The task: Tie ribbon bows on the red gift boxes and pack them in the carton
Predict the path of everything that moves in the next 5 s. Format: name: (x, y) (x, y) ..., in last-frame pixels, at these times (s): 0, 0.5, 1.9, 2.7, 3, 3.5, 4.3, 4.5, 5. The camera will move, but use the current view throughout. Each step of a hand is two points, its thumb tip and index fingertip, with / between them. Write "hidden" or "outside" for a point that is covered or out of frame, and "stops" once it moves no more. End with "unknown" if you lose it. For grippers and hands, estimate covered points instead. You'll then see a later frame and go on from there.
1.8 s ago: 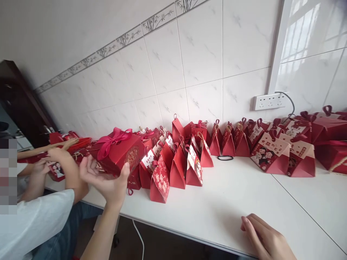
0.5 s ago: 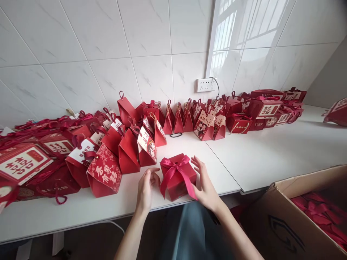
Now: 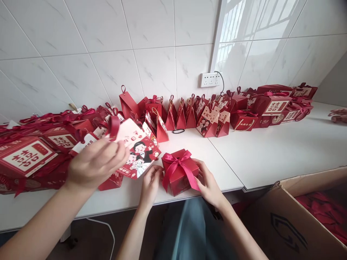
red square gift box with satin ribbon: (180, 173) (180, 173) (175, 180) (176, 181) (175, 181) (172, 178) (171, 176) stops
cream and red triangular gift box with cartoon couple: (136, 149) (136, 149) (149, 161) (127, 169) (39, 177) (172, 129) (179, 135) (177, 137) (212, 126)
left hand: (134, 148)/(140, 150) (127, 152)/(133, 158) (142, 169)/(134, 161) (125, 182)/(108, 176) (56, 195)/(15, 194) (168, 138)/(157, 130) (175, 158)/(171, 159) (175, 155)/(169, 158) (175, 157)/(168, 157)
right hand: (191, 174)/(189, 161) (192, 175)/(188, 163) (183, 182)/(183, 167) (185, 184)/(184, 170) (185, 185)/(184, 171) (182, 183)/(181, 170) (175, 145)/(183, 133) (177, 142)/(181, 134) (207, 137)/(215, 129)

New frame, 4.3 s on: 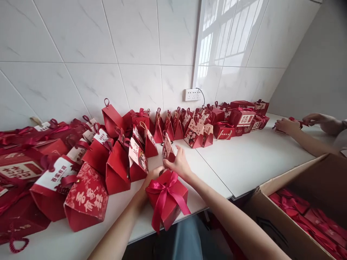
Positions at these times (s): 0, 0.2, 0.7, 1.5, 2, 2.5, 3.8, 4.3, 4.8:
red square gift box with satin ribbon: (166, 200) (166, 200) (166, 200) (166, 200) (166, 200) (166, 200) (166, 200) (166, 200) (172, 156)
cream and red triangular gift box with cartoon couple: (170, 151) (168, 152) (199, 140) (182, 147) (183, 138) (184, 138) (181, 134) stops
right hand: (166, 161)/(174, 148) (168, 158)/(171, 149) (197, 151)/(203, 143) (184, 156)/(189, 151) (183, 145)/(188, 144) (185, 150)/(188, 141) (180, 148)/(179, 150) (196, 206)/(160, 171) (189, 157)/(182, 135)

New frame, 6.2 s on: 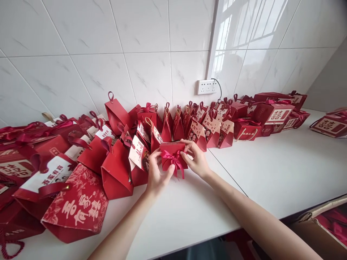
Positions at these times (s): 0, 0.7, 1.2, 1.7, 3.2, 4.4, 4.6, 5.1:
left hand: (172, 163)/(163, 152) (162, 155)/(164, 155) (160, 155)/(162, 151) (163, 157)/(163, 157) (173, 157)/(160, 145) (179, 158)/(165, 147) (178, 158)/(164, 147) (176, 155)/(164, 146)
right hand: (181, 151)/(185, 154) (183, 150)/(189, 156) (185, 149)/(191, 155) (186, 147)/(191, 152) (174, 172)/(181, 183) (169, 183)/(177, 192) (169, 183)/(177, 192) (175, 185)/(183, 198)

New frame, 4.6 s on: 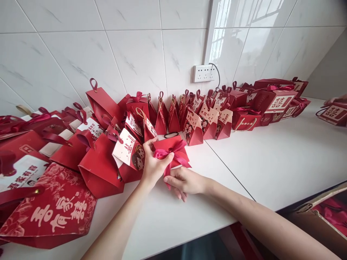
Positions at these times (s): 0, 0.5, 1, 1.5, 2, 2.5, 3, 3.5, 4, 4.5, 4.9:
red square gift box with satin ribbon: (171, 153) (170, 151) (171, 153) (174, 154) (173, 152) (174, 149) (173, 152) (173, 162) (172, 163) (165, 174) (169, 172)
left hand: (172, 152)/(156, 141) (169, 150)/(156, 140) (173, 153)/(159, 141) (177, 158)/(163, 142) (161, 147)/(159, 154) (157, 146)/(159, 149) (160, 148)/(158, 144) (145, 142)/(146, 148) (116, 134)/(125, 140) (152, 91)/(152, 111) (150, 137)/(150, 139)
right hand: (161, 180)/(171, 189) (167, 184)/(176, 196) (179, 151)/(181, 153) (183, 145)/(184, 149) (185, 143)/(186, 149) (189, 140)/(188, 144) (180, 151)/(187, 146) (204, 133)/(201, 139) (231, 110)/(226, 117) (162, 62)/(177, 89) (193, 105)/(199, 110)

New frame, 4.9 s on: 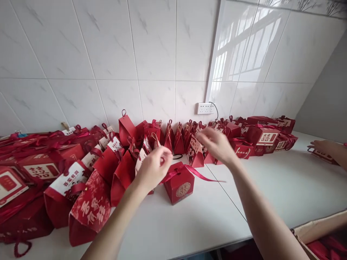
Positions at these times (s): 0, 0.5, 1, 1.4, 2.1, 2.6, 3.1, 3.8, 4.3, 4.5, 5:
red square gift box with satin ribbon: (179, 183) (180, 181) (183, 184) (184, 186) stops
left hand: (168, 156)/(167, 157) (174, 175)/(169, 172) (175, 176)/(167, 179) (175, 180)/(167, 187) (174, 177)/(168, 187) (173, 177)/(168, 185) (170, 174)/(165, 183) (171, 174)/(164, 185) (172, 179)/(171, 190) (173, 180)/(172, 191) (173, 181)/(172, 194)
right hand: (197, 138)/(201, 141) (184, 168)/(189, 175) (185, 171)/(192, 173) (188, 172)/(192, 171) (191, 175)/(202, 179) (194, 176)/(201, 179) (191, 167)/(197, 179) (191, 169)/(202, 176) (195, 177)/(202, 182) stops

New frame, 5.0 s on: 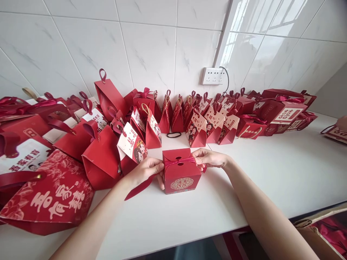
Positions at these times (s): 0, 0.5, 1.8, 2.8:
red square gift box with satin ribbon: (181, 172) (181, 171) (185, 176) (186, 176)
left hand: (167, 164)/(165, 178) (167, 159)/(159, 170) (176, 155)/(168, 153) (184, 148)/(183, 153)
right hand: (196, 163)/(199, 166) (204, 155)/(203, 162) (177, 157)/(178, 158) (178, 156)/(178, 160)

